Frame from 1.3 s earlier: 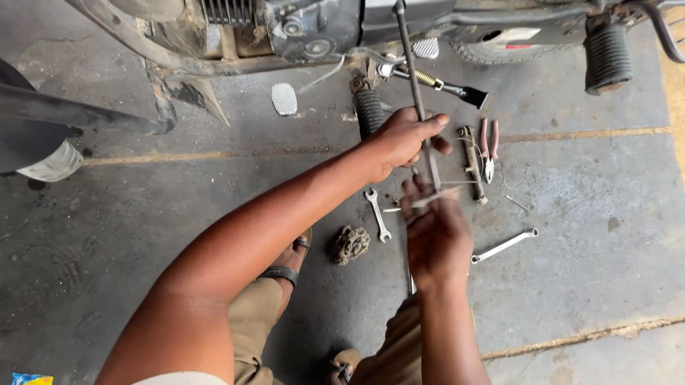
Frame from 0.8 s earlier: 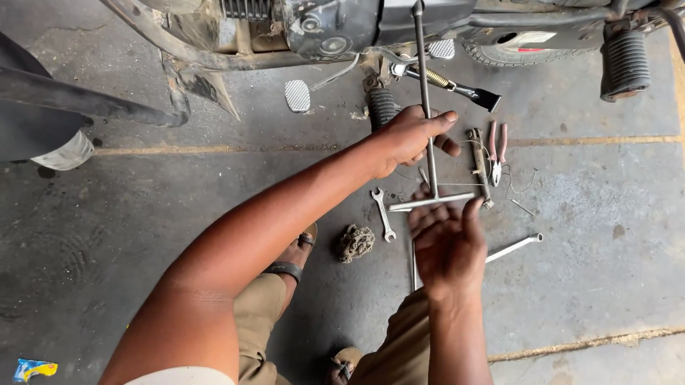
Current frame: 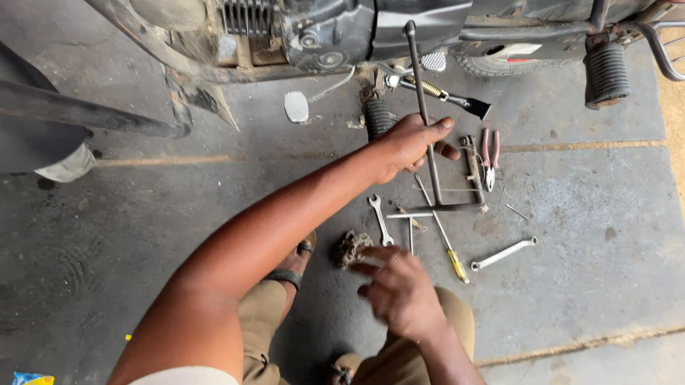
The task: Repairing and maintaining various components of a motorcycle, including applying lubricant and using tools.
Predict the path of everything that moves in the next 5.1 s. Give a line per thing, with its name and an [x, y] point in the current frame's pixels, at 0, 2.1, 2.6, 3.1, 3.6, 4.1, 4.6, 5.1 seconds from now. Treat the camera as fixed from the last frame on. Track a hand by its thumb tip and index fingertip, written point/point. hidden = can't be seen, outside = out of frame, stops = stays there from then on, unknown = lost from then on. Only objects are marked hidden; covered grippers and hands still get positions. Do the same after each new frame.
slim T-handle socket wrench: [424, 118] [468, 185] [444, 233] [459, 256] [465, 249] stops
large T-handle socket wrench: [411, 240] [411, 240] [411, 240] [411, 240] [475, 210] [534, 278] outside outside
dark grey sprocket cover: [417, 28] hidden [236, 221] [243, 208] [248, 197] [242, 198] stops
right hand: [416, 234]/[411, 223] [477, 226]/[473, 222] [474, 269]/[463, 272] [472, 295]/[468, 298] [406, 257]/[409, 251] [425, 270]/[424, 269] [585, 326]/[573, 325] [609, 291]/[589, 283]

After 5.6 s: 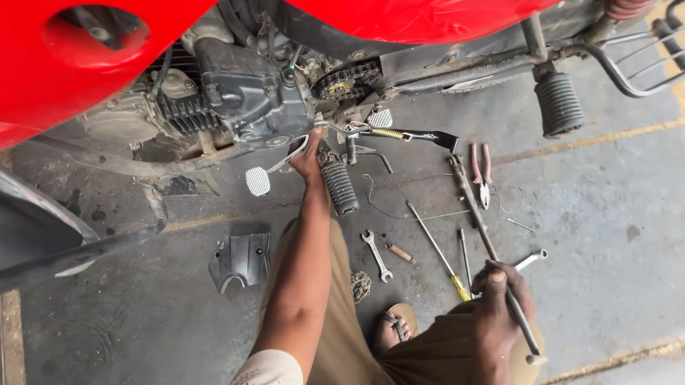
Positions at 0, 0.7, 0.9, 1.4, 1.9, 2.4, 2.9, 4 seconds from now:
large T-handle socket wrench: [492, 255] [450, 219] [448, 221] [413, 191] [400, 159] [392, 120] [406, 132] [363, 99]
left hand: [316, 128]/[312, 130] [315, 128]/[311, 132] [314, 128]/[311, 132] [314, 129]/[317, 131] [316, 129]/[319, 131] [319, 131]/[323, 135] [306, 156]/[300, 147] [304, 141]/[303, 139]
right hand: [495, 273]/[490, 263] [457, 224]/[453, 220] [452, 226]/[448, 222] [410, 198]/[412, 189] [396, 162]/[398, 156] [388, 133]/[392, 121] [461, 155]/[425, 137] [415, 96]/[397, 91]

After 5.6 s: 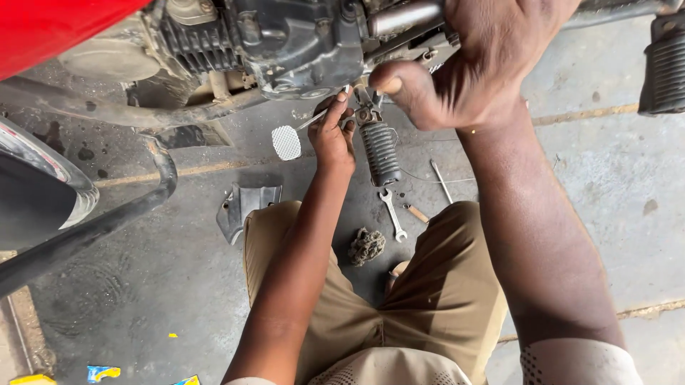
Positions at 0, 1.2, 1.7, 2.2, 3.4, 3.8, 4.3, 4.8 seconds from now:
large T-handle socket wrench: [405, 41] [438, 70] [511, 154] [424, 148] hidden hidden hidden hidden
left hand: [343, 97]/[341, 93] [340, 96]/[334, 97] [338, 92]/[336, 89] [342, 92]/[339, 89] [390, 135]/[353, 111] [390, 130]/[355, 111] [389, 130]/[356, 110] [389, 136]/[361, 113]
right hand: [389, 100]/[440, 32] [442, 96]/[454, 38] [514, 133]/outside [488, 120]/[436, 118] [373, 70]/[379, 66] [363, 50]/[366, 44] [366, 50]/[365, 47] [453, 63]/[468, 43]

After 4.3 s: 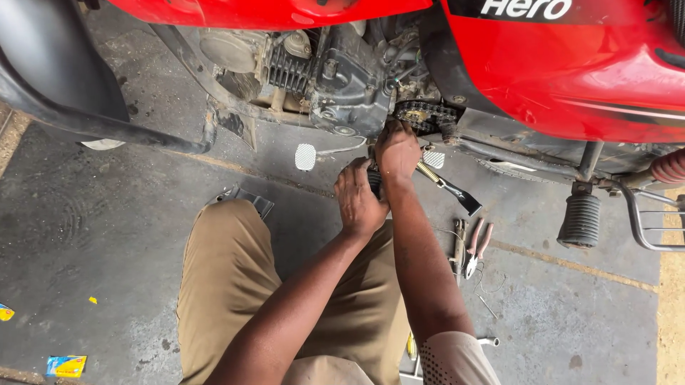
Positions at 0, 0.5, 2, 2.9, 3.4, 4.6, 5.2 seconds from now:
left hand: [384, 182]/[368, 157] [382, 188]/[369, 163] [303, 151]/[299, 160] [296, 139]/[303, 158] [296, 139]/[298, 161] [299, 137]/[293, 160] [301, 142]/[298, 165]
right hand: [388, 129]/[388, 126] [443, 155]/[456, 146] [439, 156]/[436, 159] [441, 156]/[438, 158] [482, 193]/[488, 184] [452, 183]/[447, 177] [441, 163]/[435, 175]

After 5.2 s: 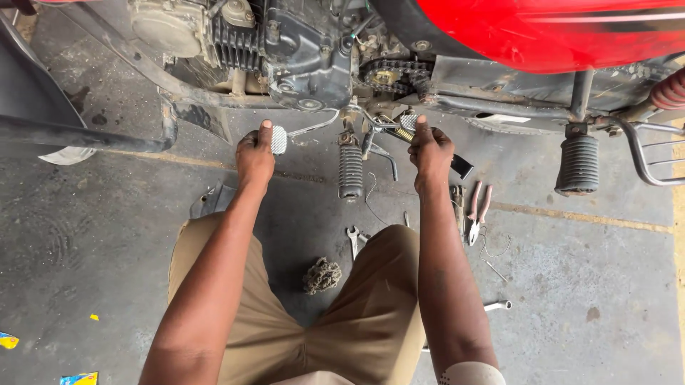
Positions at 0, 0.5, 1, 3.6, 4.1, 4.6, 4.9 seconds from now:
long silver ring spanner: hidden hidden hidden outside outside outside [6, 238]
left hand: [268, 119]/[271, 145] [269, 129]/[275, 144] [224, 140]/[216, 139] outside outside outside outside
right hand: [422, 119]/[417, 133] [421, 122]/[415, 128] [321, 171]/[364, 134] unknown

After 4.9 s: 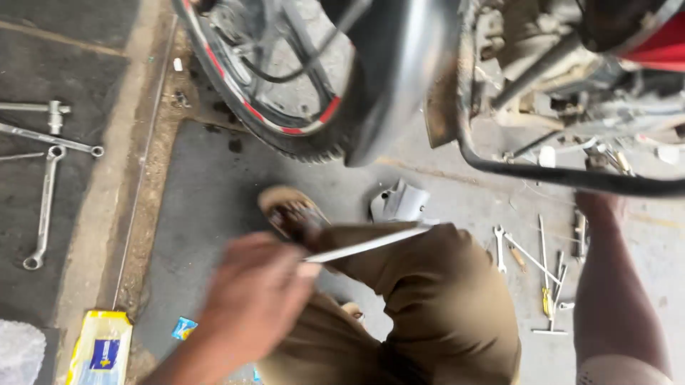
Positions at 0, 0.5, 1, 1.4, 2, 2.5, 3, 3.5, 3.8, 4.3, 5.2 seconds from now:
long silver ring spanner: [359, 247] [556, 250] [547, 217] [542, 202] [631, 195] [621, 148] [627, 147] [615, 148] [607, 147] [611, 147] [586, 153]
chrome heel-toe gear shift lever: [598, 133] [598, 133] [598, 133] [598, 133] [598, 133] [598, 133] [576, 126] [583, 128] [584, 128] stops
left hand: [310, 270]/[297, 267] [514, 258]/[509, 265] [530, 228]/[525, 227] [559, 202]/[556, 196] [625, 180]/[631, 157] [608, 163]/[608, 155] [554, 146]/[531, 145] [562, 144]/[549, 146] [564, 146]/[550, 149] stops
right hand: [581, 177]/[590, 177] [564, 190]/[597, 181] [567, 200]/[623, 172] [570, 201]/[630, 165] outside/[671, 217] [663, 166]/[652, 159] [665, 165]/[654, 161] [658, 170]/[641, 170] [645, 164]/[628, 175] [649, 162]/[630, 171] [621, 168]/[603, 180]

